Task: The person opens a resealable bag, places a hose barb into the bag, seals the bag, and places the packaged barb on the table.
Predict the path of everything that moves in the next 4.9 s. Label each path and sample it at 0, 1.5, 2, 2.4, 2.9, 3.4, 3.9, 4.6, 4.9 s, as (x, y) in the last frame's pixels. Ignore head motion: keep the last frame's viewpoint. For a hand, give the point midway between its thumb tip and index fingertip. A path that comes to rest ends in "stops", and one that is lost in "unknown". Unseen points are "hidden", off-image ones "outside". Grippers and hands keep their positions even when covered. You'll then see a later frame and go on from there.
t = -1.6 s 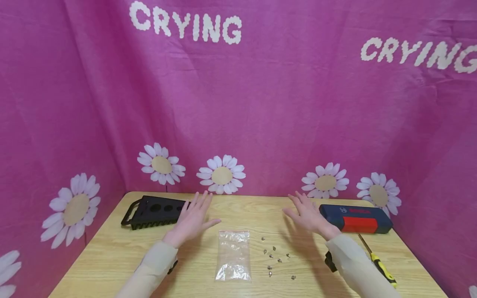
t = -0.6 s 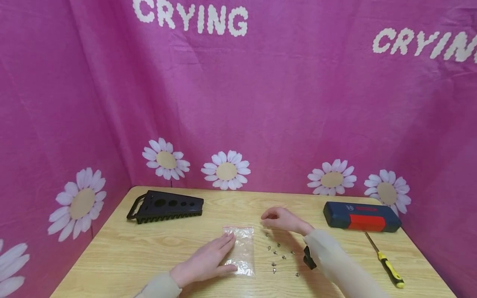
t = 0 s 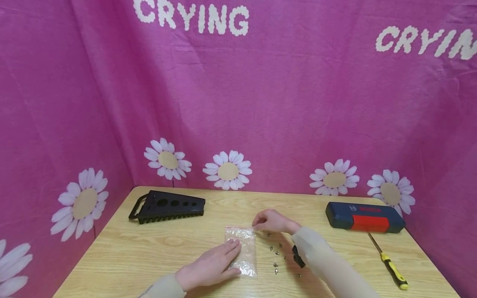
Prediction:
clear resealable plastic bag: (241, 251) (241, 250) (241, 249) (242, 248) (242, 249) (243, 251) (244, 251) (236, 264) (237, 264)
left hand: (244, 253) (240, 249) (237, 247) (239, 246) (240, 249) (243, 246) (246, 242) (248, 240) (248, 239)
right hand: (256, 224) (255, 228) (258, 233) (256, 238) (254, 242) (255, 243) (256, 242) (250, 243) (251, 244)

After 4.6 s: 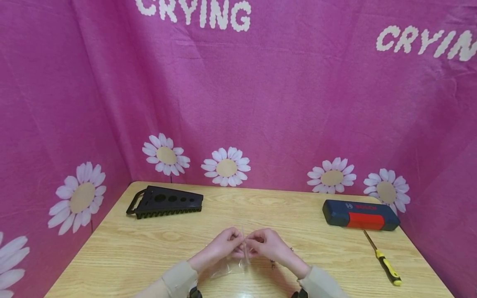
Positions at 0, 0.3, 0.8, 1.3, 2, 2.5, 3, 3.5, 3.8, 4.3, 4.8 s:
clear resealable plastic bag: (234, 259) (234, 260) (234, 260) (236, 259) (237, 260) (238, 256) (239, 252) stops
left hand: (246, 236) (246, 235) (246, 240) (248, 239) (248, 239) (241, 237) (235, 234) (239, 232) (243, 230) (245, 240) (245, 242)
right hand: (248, 239) (249, 240) (247, 240) (248, 241) (250, 241) (256, 239) (261, 238) (260, 238) (258, 237) stops

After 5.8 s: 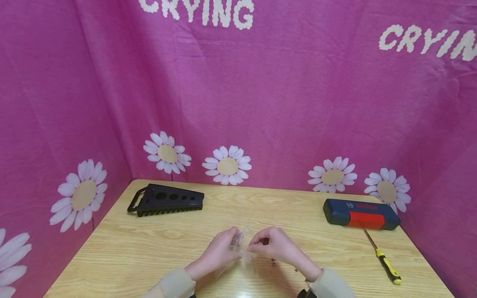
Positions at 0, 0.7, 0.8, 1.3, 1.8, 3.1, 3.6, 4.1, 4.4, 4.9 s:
small metal hose barb: hidden hidden hidden hidden (292, 248) (290, 246) (276, 227) (256, 220) (248, 221) hidden
left hand: (244, 245) (246, 245) (247, 245) (245, 241) (245, 237) stops
right hand: (252, 244) (253, 244) (254, 243) (257, 234) (278, 230) (291, 239) (278, 224) (259, 217) (252, 218) (256, 217)

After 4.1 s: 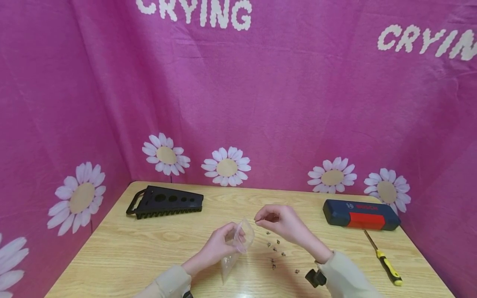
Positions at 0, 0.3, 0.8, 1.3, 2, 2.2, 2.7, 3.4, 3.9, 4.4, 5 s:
small metal hose barb: (297, 272) (297, 272) (297, 272) (297, 272) (297, 272) (297, 272) (296, 271) (284, 245) (266, 228) (249, 222) hidden
right hand: (259, 218) (252, 220) (256, 218) (278, 231) (295, 261) (296, 265) (296, 265) (285, 241) (268, 224) (252, 218) (256, 217)

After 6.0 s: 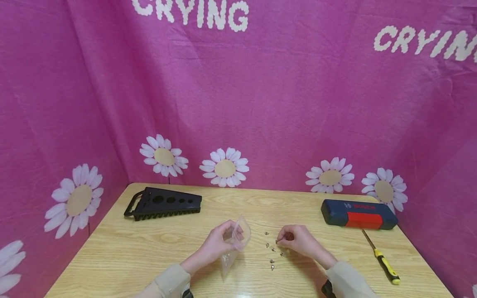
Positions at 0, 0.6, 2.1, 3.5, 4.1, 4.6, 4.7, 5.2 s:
small metal hose barb: (277, 242) (277, 242) (256, 221) hidden hidden hidden hidden hidden
right hand: (279, 237) (278, 238) (258, 217) (272, 231) (284, 248) stops

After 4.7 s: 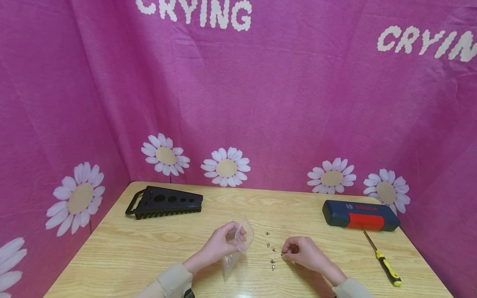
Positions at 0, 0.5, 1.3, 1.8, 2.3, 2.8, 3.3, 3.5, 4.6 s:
small metal hose barb: (282, 254) (282, 254) (282, 251) (270, 236) (250, 227) hidden hidden hidden hidden
right hand: (284, 250) (284, 249) (284, 246) (272, 232) (253, 223) (256, 220) (272, 222) (273, 227) (271, 230)

